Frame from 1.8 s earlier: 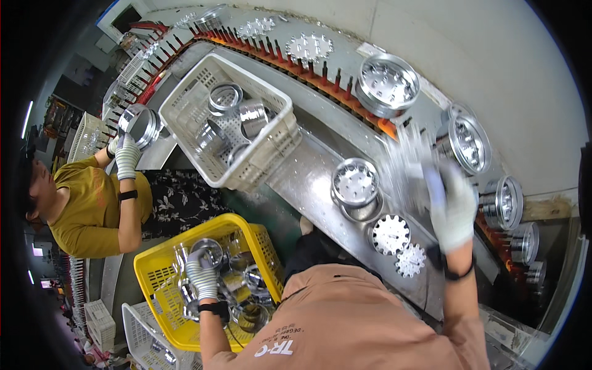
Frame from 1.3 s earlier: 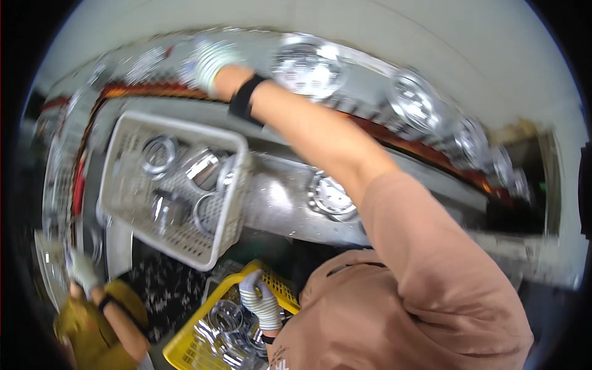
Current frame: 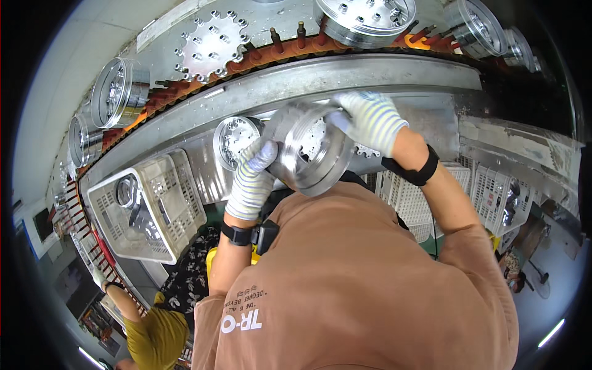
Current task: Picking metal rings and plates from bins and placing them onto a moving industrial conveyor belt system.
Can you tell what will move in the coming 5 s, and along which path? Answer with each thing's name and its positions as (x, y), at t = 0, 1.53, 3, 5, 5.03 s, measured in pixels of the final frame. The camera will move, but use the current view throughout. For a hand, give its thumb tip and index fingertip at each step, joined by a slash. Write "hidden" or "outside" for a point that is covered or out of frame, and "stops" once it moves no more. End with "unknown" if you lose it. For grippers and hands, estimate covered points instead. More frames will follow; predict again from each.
ribbed metal ring: (308, 148) (223, 40) (94, 177) (205, 103) (209, 117)
left hand: (262, 140)/(279, 127) (208, 140)/(200, 124) (242, 67)/(240, 61) (137, 127)/(165, 94) (150, 138)/(176, 109)
right hand: (326, 118)/(329, 104) (205, 17)/(211, 5) (136, 50)/(132, 44) (408, 131)/(410, 112) (405, 131)/(405, 112)

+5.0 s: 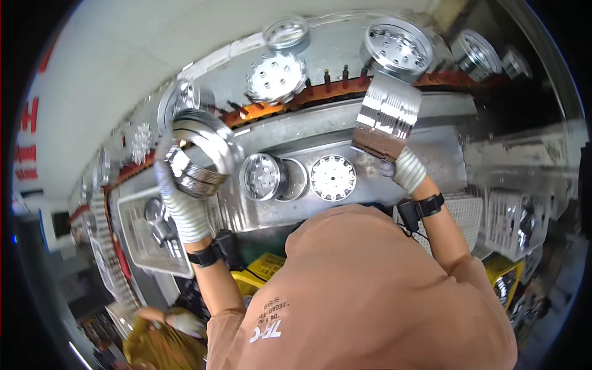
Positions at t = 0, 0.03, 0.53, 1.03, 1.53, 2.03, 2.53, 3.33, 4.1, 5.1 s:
round notched metal plate: (333, 178) (333, 178) (333, 178) (333, 178) (333, 178) (333, 178) (350, 197) hidden hidden hidden
ribbed metal ring: (201, 153) (204, 162) (221, 292) hidden hidden hidden hidden hidden hidden hidden
ribbed metal ring: (387, 117) (378, 116) (287, 196) hidden hidden hidden hidden hidden hidden hidden
ribbed metal ring: hidden hidden hidden (493, 70) (475, 67) (438, 68) (377, 68) (355, 122) (353, 175) (348, 220)
ribbed metal ring: hidden hidden hidden hidden hidden hidden hidden (534, 93) (478, 70) (429, 62)
left hand: (155, 165)/(174, 145) (163, 174)/(182, 155) (229, 305)/(225, 284) (233, 315)/(227, 312) (494, 115)/(492, 94) (465, 104)/(451, 98) (398, 51)/(382, 45) (326, 149)/(319, 137) (323, 202)/(325, 199) (347, 222)/(339, 231)
right hand: (381, 164)/(381, 146) (377, 165)/(375, 147) (321, 201)/(317, 207) (317, 265)/(320, 258) (454, 184)/(449, 188) (457, 181)/(452, 182) (365, 192)/(364, 188) (513, 102)/(522, 94) (462, 81)/(474, 74) (415, 40)/(410, 27)

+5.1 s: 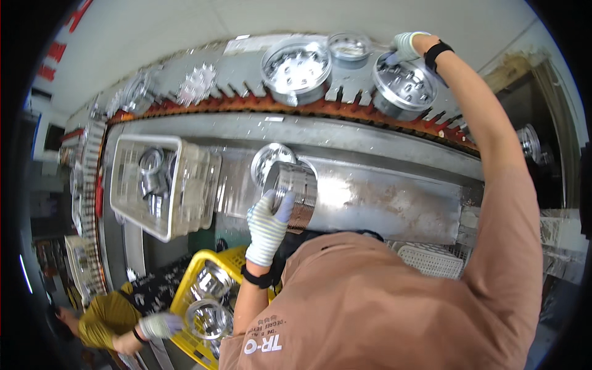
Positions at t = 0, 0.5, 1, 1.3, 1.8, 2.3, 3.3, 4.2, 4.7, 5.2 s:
ribbed metal ring with plate insert: (273, 163) (273, 163) (273, 163) (273, 163) (294, 173) (342, 203) (355, 188) (252, 216) (252, 324) outside
ribbed metal ring: (290, 194) (276, 236) (286, 230) (261, 292) (242, 348) hidden hidden hidden hidden hidden
ribbed metal ring: (404, 85) (367, 80) (301, 90) (235, 240) hidden hidden hidden hidden hidden hidden
ribbed metal ring: hidden hidden hidden hidden hidden (517, 175) (517, 175) (470, 207) (421, 196) (353, 278)
left hand: (290, 196)/(281, 204) (275, 229)/(269, 234) (276, 218)/(268, 216) (224, 282)/(227, 259) (221, 338)/(213, 335) (311, 245)/(293, 209) (339, 220)/(343, 204) (257, 237)/(248, 227) (268, 332)/(275, 330) outside
right hand: (395, 63)/(396, 53) (344, 46)/(337, 33) (335, 58)/(327, 38) (256, 211)/(256, 198) (312, 164)/(324, 159) (365, 214)/(361, 221) (503, 190)/(491, 196) (462, 177)/(468, 153) (401, 212)/(391, 192) (361, 287)/(357, 277)

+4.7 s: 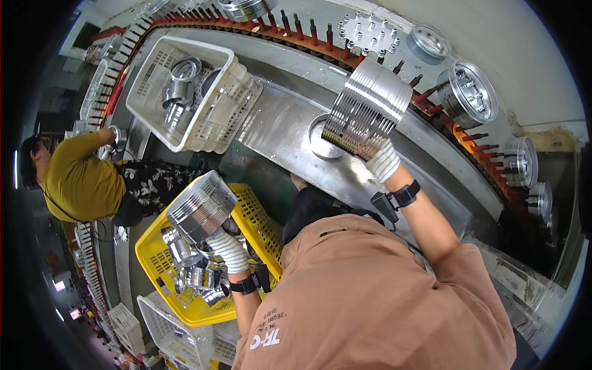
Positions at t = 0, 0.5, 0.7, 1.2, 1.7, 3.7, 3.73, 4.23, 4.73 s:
ribbed metal ring with plate insert: (202, 206) (175, 266) (125, 306) (208, 191) (278, 147) (254, 274) (269, 268) (296, 266) (224, 350)
ribbed metal ring: (367, 109) (287, 152) (222, 253) hidden hidden hidden hidden hidden hidden
ribbed metal ring: hidden hidden (528, 163) (508, 138) (526, 138) hidden hidden hidden hidden
ribbed metal ring: hidden hidden hidden hidden hidden (538, 188) (537, 183) (532, 239) (415, 220)
left hand: (211, 215)/(218, 219) (202, 275)/(202, 275) (169, 297)/(160, 297) (226, 200)/(241, 221) (296, 165)/(299, 180) (288, 294)/(287, 297) (298, 291)/(295, 295) (308, 289)/(309, 299) (237, 352)/(248, 355)
right hand: (357, 135)/(352, 120) (303, 188)/(303, 181) (260, 243)/(259, 235) (509, 118)/(505, 103) (554, 146)/(555, 130) (547, 174)/(550, 163) (546, 173)/(550, 164) (567, 213)/(570, 199) (409, 242)/(392, 242)

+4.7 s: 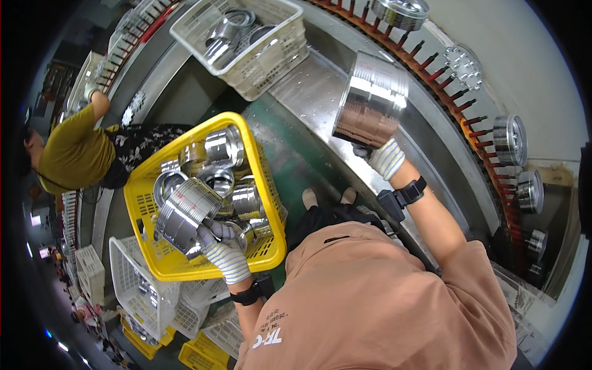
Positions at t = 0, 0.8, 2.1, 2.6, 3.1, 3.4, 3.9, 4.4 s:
ribbed metal ring with plate insert: (188, 215) (159, 205) (197, 188) (159, 242) (226, 268) (233, 262) (187, 299) (182, 324)
ribbed metal ring: (376, 102) (376, 102) (376, 102) (376, 102) (409, 153) (410, 207) (364, 190) (322, 212)
ribbed metal ring: hidden (528, 145) (439, 160) (226, 218) stops
left hand: (200, 221)/(210, 228) (177, 225)/(184, 214) (209, 200)/(219, 213) (174, 249)/(185, 253) (241, 279)/(252, 283) (247, 278)/(257, 283) (201, 309)/(212, 310) (194, 334)/(202, 330)
right hand: (370, 121)/(355, 121) (409, 146)/(408, 135) (412, 182)/(402, 166) (300, 217)/(301, 207) (405, 173)/(407, 166) (436, 199)/(426, 191) (409, 206)/(398, 203) (336, 239)/(311, 246)

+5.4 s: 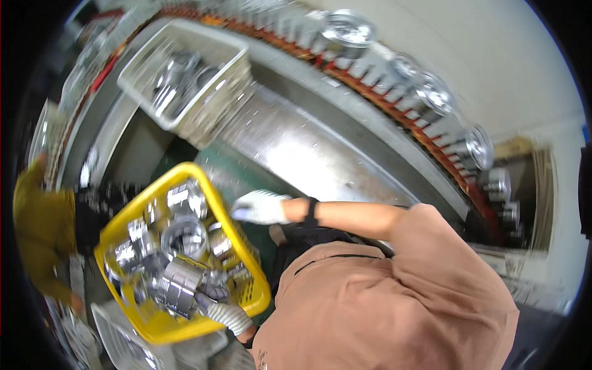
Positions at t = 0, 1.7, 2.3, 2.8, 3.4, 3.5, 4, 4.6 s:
ribbed metal ring with plate insert: (180, 286) (254, 138) (277, 183) (208, 244) (220, 287) (221, 292) (279, 297) (341, 219)
ribbed metal ring: hidden (439, 86) (377, 83) (335, 91) (372, 93) (372, 96) (191, 189) hidden
ribbed metal ring: hidden hidden hidden hidden hidden hidden (528, 129) (502, 129)
left hand: (200, 295)/(207, 293) (225, 139)/(210, 126) (259, 187)/(251, 175) (217, 271)/(216, 272) (246, 307)/(237, 310) (253, 312)/(242, 314) (286, 305)/(283, 295) (341, 233)/(333, 225)
right hand: (237, 217)/(237, 214) (324, 130)/(324, 132) (387, 57)/(387, 55) (367, 71)/(362, 54) (370, 125)/(360, 131) (370, 129)/(360, 138) (226, 221)/(228, 233) (516, 121)/(514, 112)

